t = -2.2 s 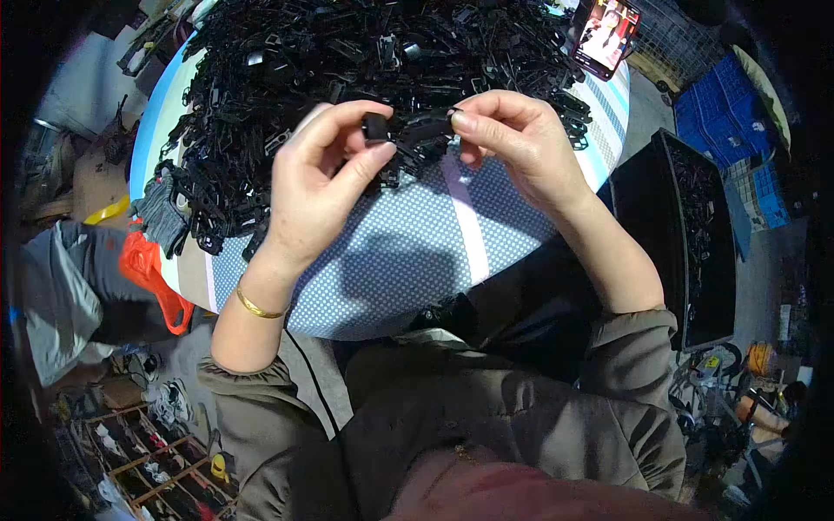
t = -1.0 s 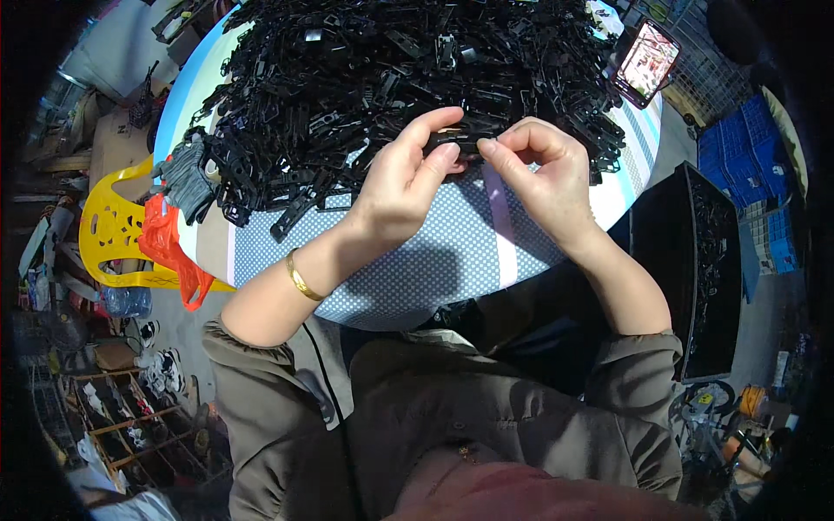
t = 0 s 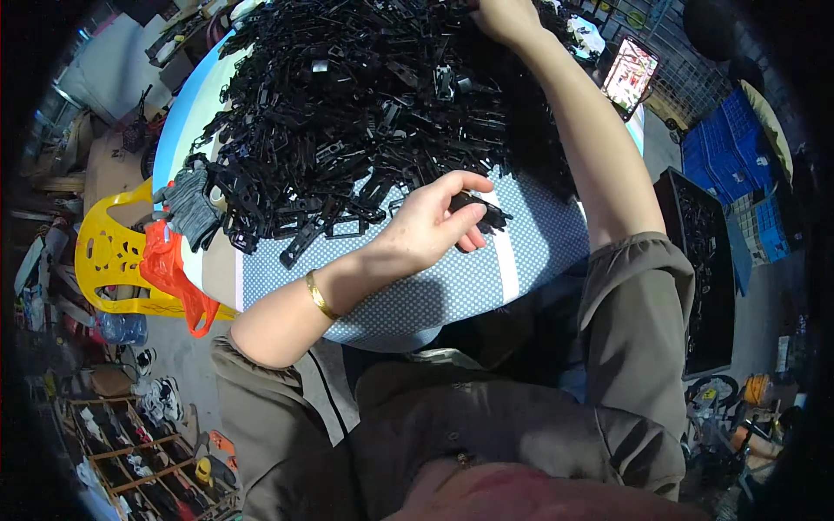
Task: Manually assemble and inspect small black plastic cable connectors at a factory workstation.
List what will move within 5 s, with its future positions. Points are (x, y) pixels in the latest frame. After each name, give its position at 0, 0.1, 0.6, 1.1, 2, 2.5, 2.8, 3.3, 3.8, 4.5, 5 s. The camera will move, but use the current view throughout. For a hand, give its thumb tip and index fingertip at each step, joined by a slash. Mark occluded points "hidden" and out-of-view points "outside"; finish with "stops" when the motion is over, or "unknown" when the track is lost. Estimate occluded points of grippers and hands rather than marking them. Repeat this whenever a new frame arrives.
black plastic connector body: (480, 210) (478, 210) (477, 215) (474, 217) (459, 181) (461, 182) (459, 183) (457, 181) (458, 175) (463, 171) hidden
black plastic frame clip: hidden hidden (463, 108) (486, 124) (471, 180) (470, 180) (469, 181) hidden hidden (478, 169) hidden
left hand: (480, 208)/(485, 190) (479, 206)/(485, 193) (479, 210)/(485, 201) (469, 198)/(475, 178) (439, 177)/(456, 161) (445, 179)/(455, 160) (445, 181)/(453, 160) (444, 181)/(453, 157) (451, 184)/(455, 148) (460, 181)/(463, 133) (493, 302)/(500, 276)
right hand: (479, 9)/(481, 9) (480, 10)/(481, 8) (481, 134)/(476, 108) (502, 124)/(495, 106) (484, 181)/(483, 169) (495, 189)/(481, 168) (495, 193)/(482, 170) (483, 189)/(480, 174) (487, 181)/(484, 166) (488, 186)/(473, 163) (495, 200)/(490, 187)

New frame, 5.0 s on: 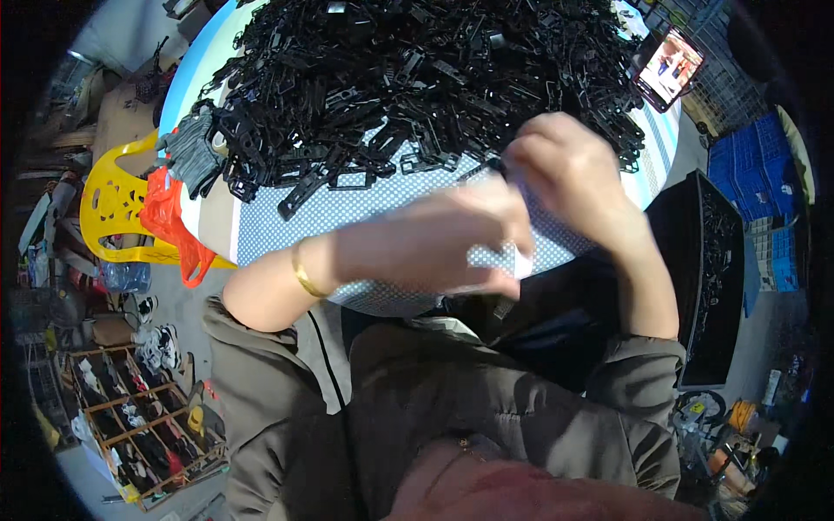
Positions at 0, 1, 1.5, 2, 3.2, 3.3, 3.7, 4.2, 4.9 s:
black plastic connector body: hidden hidden (450, 55) (495, 140) (490, 135) (494, 134) (508, 134) (467, 88) (499, 131)
small black plastic insert: (480, 171) (493, 179) (500, 175) (514, 145) (496, 135) (499, 133) hidden hidden hidden
black plastic frame clip: hidden hidden hidden hidden hidden hidden hidden (481, 188) (530, 132)
left hand: (509, 276)/(521, 250) (474, 114)/(493, 102) (457, 63)/(454, 47) (488, 134)/(503, 129) (478, 111)/(507, 113) (483, 112)/(509, 112) (487, 123)/(508, 107) (436, 79)/(449, 63) (470, 114)/(496, 109)
right hand: (524, 167)/(521, 152) (544, 189)/(526, 162) (533, 172)/(544, 161) (525, 160)/(530, 136) (509, 154)/(512, 134) (508, 158)/(512, 134) (507, 158)/(518, 123) (502, 193)/(498, 176) (535, 149)/(532, 107)

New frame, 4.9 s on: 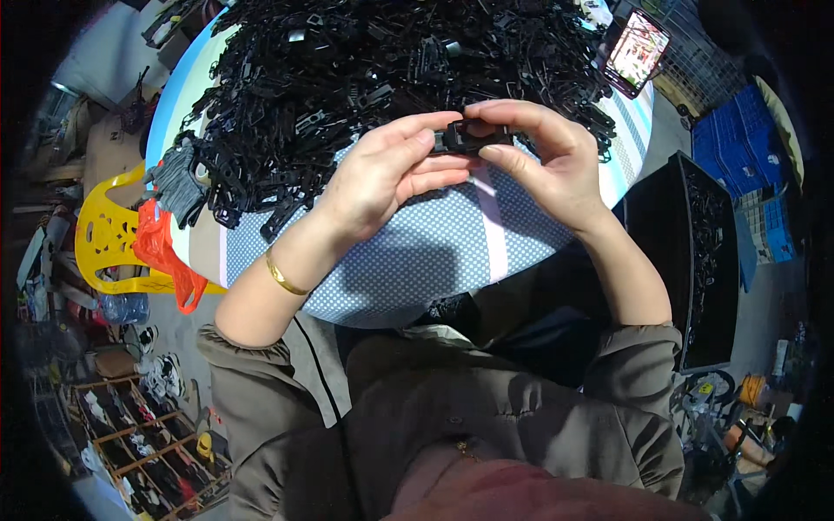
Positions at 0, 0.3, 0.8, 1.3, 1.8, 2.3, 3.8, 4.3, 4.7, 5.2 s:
black plastic frame clip: (482, 135) (471, 148) (467, 141) hidden hidden hidden hidden hidden hidden hidden
black plastic connector body: hidden hidden hidden hidden (388, 138) (393, 99) (437, 139) (413, 105) (398, 97) (415, 107)
small black plastic insert: hidden hidden hidden hidden (441, 162) (433, 170) (448, 137) hidden hidden hidden
black plastic frame clip: hidden hidden hidden hidden hidden hidden hidden hidden (395, 182) (492, 100)
left hand: (423, 126)/(451, 118) (438, 138)/(448, 118) (447, 161)/(450, 102) (458, 272)/(465, 253) (389, 150)/(380, 128) (370, 86)/(388, 93) (418, 129)/(436, 121) (394, 100)/(401, 79) (370, 88)/(379, 72) (391, 103)/(398, 90)
right hand: (490, 152)/(482, 110) (474, 171)/(466, 138) (479, 168)/(462, 145) (443, 196)/(421, 169) (463, 176)/(463, 165) (448, 197)/(437, 175) (468, 152)/(460, 127) (459, 146)/(456, 110) (415, 195)/(396, 181) (487, 100)/(475, 63)

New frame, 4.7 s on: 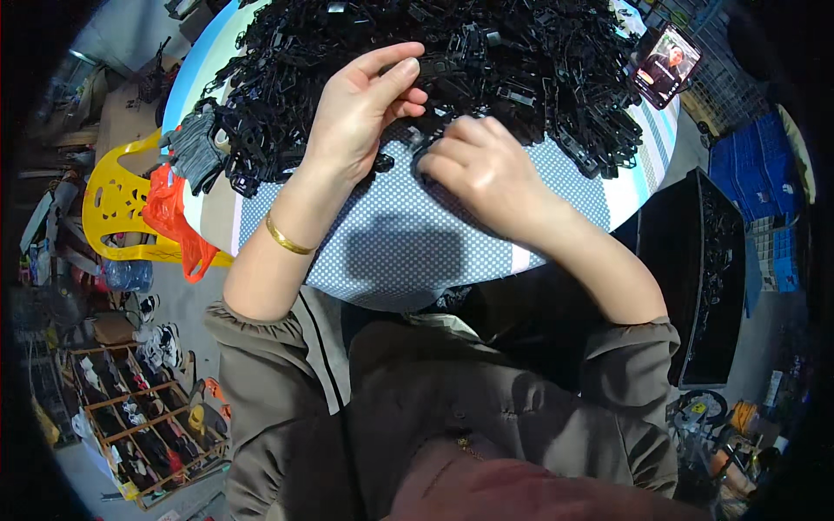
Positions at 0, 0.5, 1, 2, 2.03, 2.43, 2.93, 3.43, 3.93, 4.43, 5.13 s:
black plastic connector body: (437, 78) (452, 90) (477, 123) (463, 107) (465, 109) (519, 176) hidden hidden hidden hidden hidden
black plastic frame clip: (425, 163) (530, 92) (494, 121) (481, 106) (481, 108) hidden hidden hidden hidden hidden hidden
black plastic connector body: hidden hidden hidden hidden hidden hidden hidden (459, 139) (465, 108) (490, 146) (443, 97)
small black plastic insert: hidden hidden hidden hidden hidden hidden (503, 169) (505, 147) (501, 113) (507, 116) hidden
left hand: (410, 66)/(419, 52) (429, 84)/(436, 72) (457, 115)/(472, 100) (457, 118)/(465, 82) (459, 119)/(467, 82) (506, 186)/(536, 146) (449, 144)/(463, 119) (464, 159)/(481, 134) (461, 134)/(464, 105) (478, 166)/(492, 134) (440, 99)/(443, 80)
right hand: (444, 178)/(426, 163) (526, 92)/(516, 55) (503, 125)/(509, 114) (501, 127)/(500, 90) (500, 128)/(497, 94) (568, 112)/(531, 131) (521, 188)/(530, 169) (516, 156)/(525, 147) (515, 128)/(509, 127) (522, 108)/(524, 110) (518, 199)/(521, 173)

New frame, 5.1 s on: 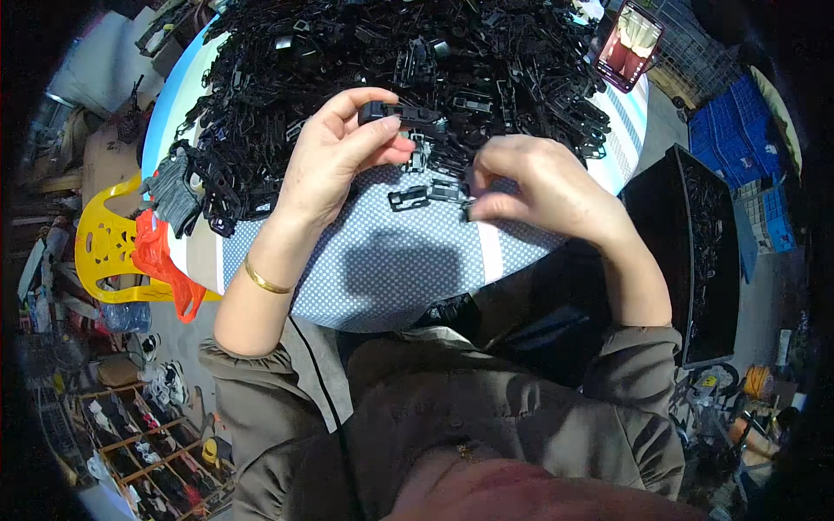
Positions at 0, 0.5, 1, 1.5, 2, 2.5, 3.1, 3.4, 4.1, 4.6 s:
black plastic connector body: (397, 116) (438, 148) (434, 147) (454, 139) (451, 148) (435, 129) (440, 143) (451, 151) hidden hidden
small black plastic insert: (450, 194) (456, 144) (442, 145) hidden hidden hidden hidden hidden hidden hidden
black plastic frame clip: hidden hidden hidden hidden outside (466, 129) (458, 140) (469, 150) hidden hidden
black plastic connector body: hidden hidden hidden hidden hidden hidden hidden hidden (360, 171) (426, 107)
small black plastic insert: hidden hidden hidden hidden hidden hidden hidden hidden (446, 178) (468, 138)
left hand: (394, 119)/(397, 98) (439, 164)/(443, 131) (436, 158)/(443, 124) (426, 127)/(447, 107) (437, 142)/(446, 123) (406, 120)/(428, 105) (439, 149)/(443, 108) (442, 165)/(444, 99) (347, 197)/(335, 165) (426, 123)/(426, 100)
right hand: (486, 208)/(486, 182) (486, 160)/(478, 140) (481, 161)/(465, 141) (473, 117)/(458, 92) (457, 11)/(475, 14) (480, 148)/(459, 110) (460, 169)/(446, 126) (472, 173)/(462, 136) (461, 193)/(467, 179) (483, 154)/(472, 143)

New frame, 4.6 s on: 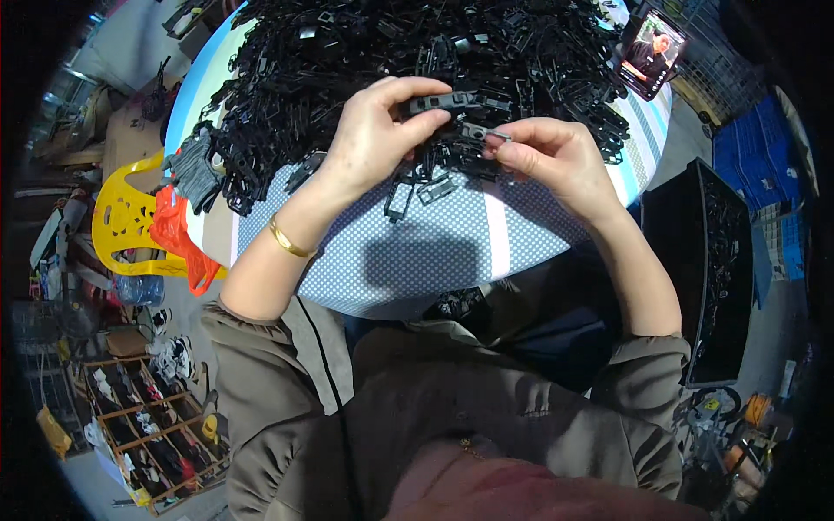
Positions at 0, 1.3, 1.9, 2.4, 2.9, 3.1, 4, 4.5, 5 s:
black plastic connector body: (443, 102) (449, 132) (431, 103) (421, 94) (454, 126) (452, 126) (450, 138) hidden hidden
small black plastic insert: (482, 134) (462, 130) hidden hidden hidden hidden hidden hidden hidden
black plastic frame clip: (399, 199) (399, 199) (399, 199) (393, 198) (476, 128) (469, 128) (467, 139) hidden hidden
small black plastic insert: (437, 190) (437, 190) (437, 190) (437, 190) (437, 190) (437, 190) (437, 190) (441, 181) (445, 171)
left hand: (442, 117)/(444, 95) (444, 145)/(449, 100) (405, 90)/(411, 74) (395, 87)/(406, 74) (431, 125)/(449, 103) (436, 133)/(446, 100) (444, 150)/(456, 97) (443, 203)/(442, 176) (383, 130)/(378, 107)
right hand: (496, 151)/(487, 140) (478, 128)/(484, 135) (446, 147)/(487, 140) (407, 214)/(379, 202) (486, 119)/(478, 104) (478, 125)/(475, 113) (480, 155)/(469, 134) (462, 217)/(450, 195) (478, 180)/(467, 153)

